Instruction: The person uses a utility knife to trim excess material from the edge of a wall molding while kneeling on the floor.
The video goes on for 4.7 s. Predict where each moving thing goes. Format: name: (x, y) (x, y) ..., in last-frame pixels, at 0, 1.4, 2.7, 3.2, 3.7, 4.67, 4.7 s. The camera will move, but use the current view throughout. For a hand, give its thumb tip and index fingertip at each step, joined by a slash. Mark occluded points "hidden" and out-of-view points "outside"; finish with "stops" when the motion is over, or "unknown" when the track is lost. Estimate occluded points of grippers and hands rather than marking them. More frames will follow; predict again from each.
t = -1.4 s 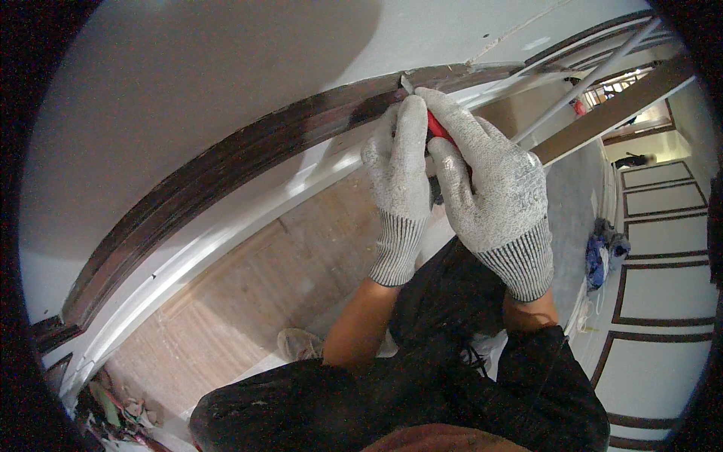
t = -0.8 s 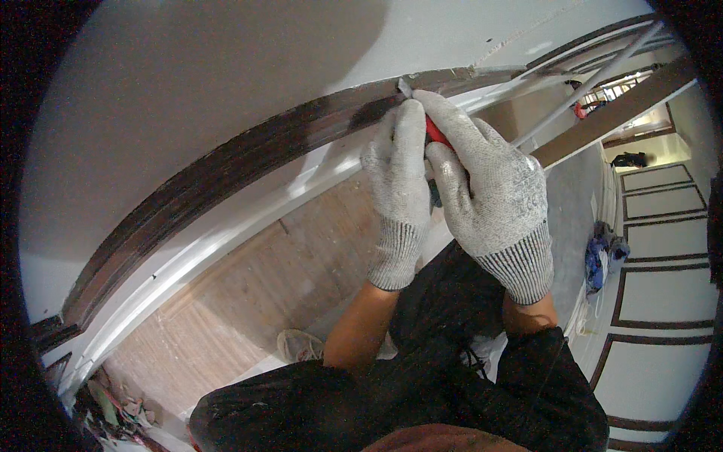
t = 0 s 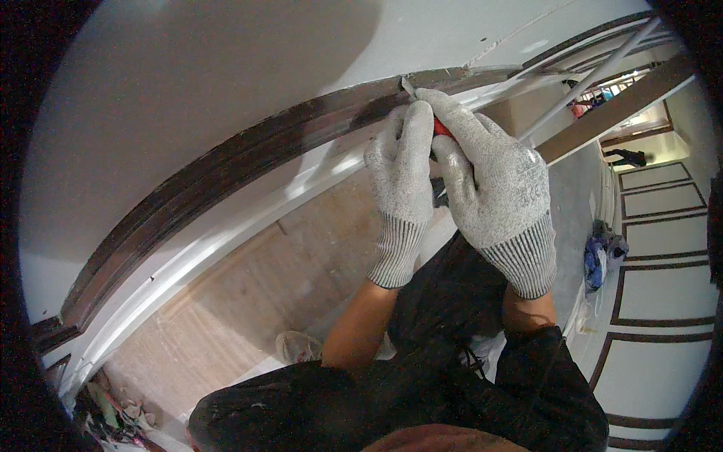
red utility knife: (441, 128) (570, 118) (570, 267) (546, 409) (486, 421) outside outside
left hand: (419, 108)/(433, 110) (442, 118)/(439, 85) unknown
right hand: (451, 142)/(438, 96) (591, 117)/(572, 81) (577, 327)/(628, 261) (502, 396)/(580, 387) (470, 422)/(518, 440) (316, 445)/outside (311, 447)/outside

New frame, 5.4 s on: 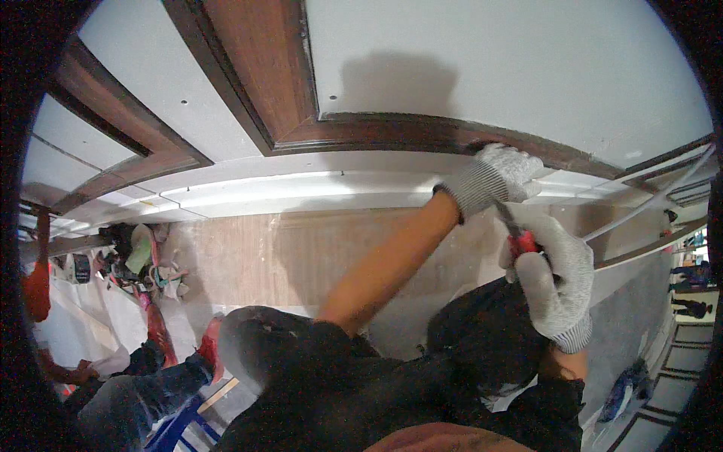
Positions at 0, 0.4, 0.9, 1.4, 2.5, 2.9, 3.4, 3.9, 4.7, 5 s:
red utility knife: (523, 246) (478, 157) (498, 175) (471, 166) (480, 161) (486, 159) (487, 160) (496, 161) stops
left hand: (528, 184)/(526, 177) (434, 111)/(464, 119) (477, 142)/(499, 153) (451, 145)/(476, 147) (463, 139)/(490, 142) (467, 140)/(487, 142) (468, 140)/(494, 145) (481, 139)/(508, 148) stops
right hand: (512, 256)/(498, 209) (477, 176)/(474, 121) (495, 182)/(495, 139) (470, 179)/(468, 141) (486, 173)/(486, 142) (488, 173)/(486, 139) (488, 173)/(490, 141) (499, 176)/(503, 148) stops

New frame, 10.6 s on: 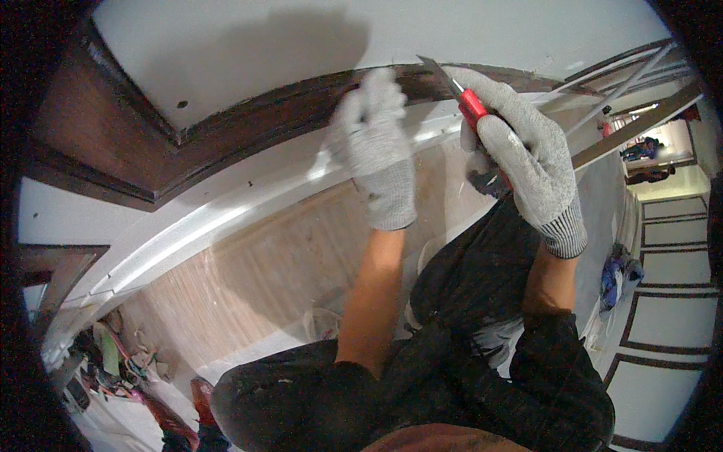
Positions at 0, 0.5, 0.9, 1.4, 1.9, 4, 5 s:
red utility knife: (474, 111) (466, 140) (491, 127) (496, 125) (420, 119) (375, 110) (355, 127)
left hand: (377, 80)/(396, 92) (426, 72)/(451, 86) (294, 96)/(351, 115) (438, 84)/(451, 114) (393, 96)/(390, 89) (218, 100)/(268, 106) (220, 101)/(269, 106)
right hand: (487, 124)/(460, 83) (475, 129)/(449, 124) (518, 106)/(473, 98) (507, 116)/(478, 103) (419, 110)/(409, 117) (388, 83)/(370, 93) (369, 86)/(352, 112)

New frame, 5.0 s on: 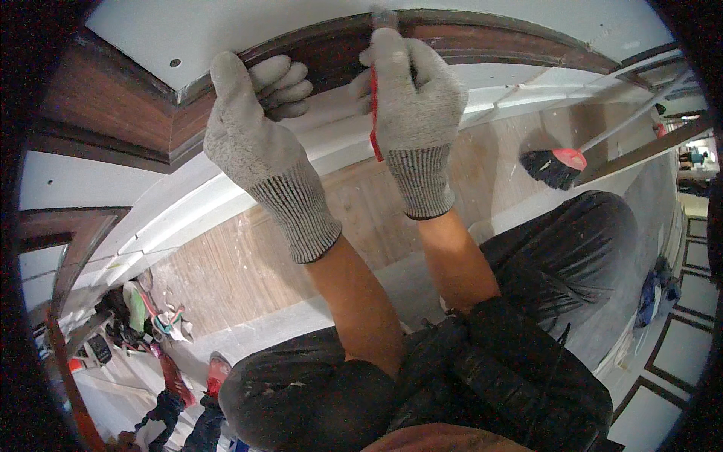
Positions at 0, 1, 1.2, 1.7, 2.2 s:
red utility knife: (378, 81) (354, 94) (325, 99) (242, 57) (420, 124)
left hand: (217, 59)/(280, 62) (182, 89)/(238, 80) (163, 115)/(211, 99) (163, 117)/(215, 103) (216, 44)/(139, 106)
right hand: (390, 33)/(376, 66) (352, 51)/(345, 76) (316, 70)/(322, 91) (245, 72)/(257, 44) (442, 142)/(416, 118)

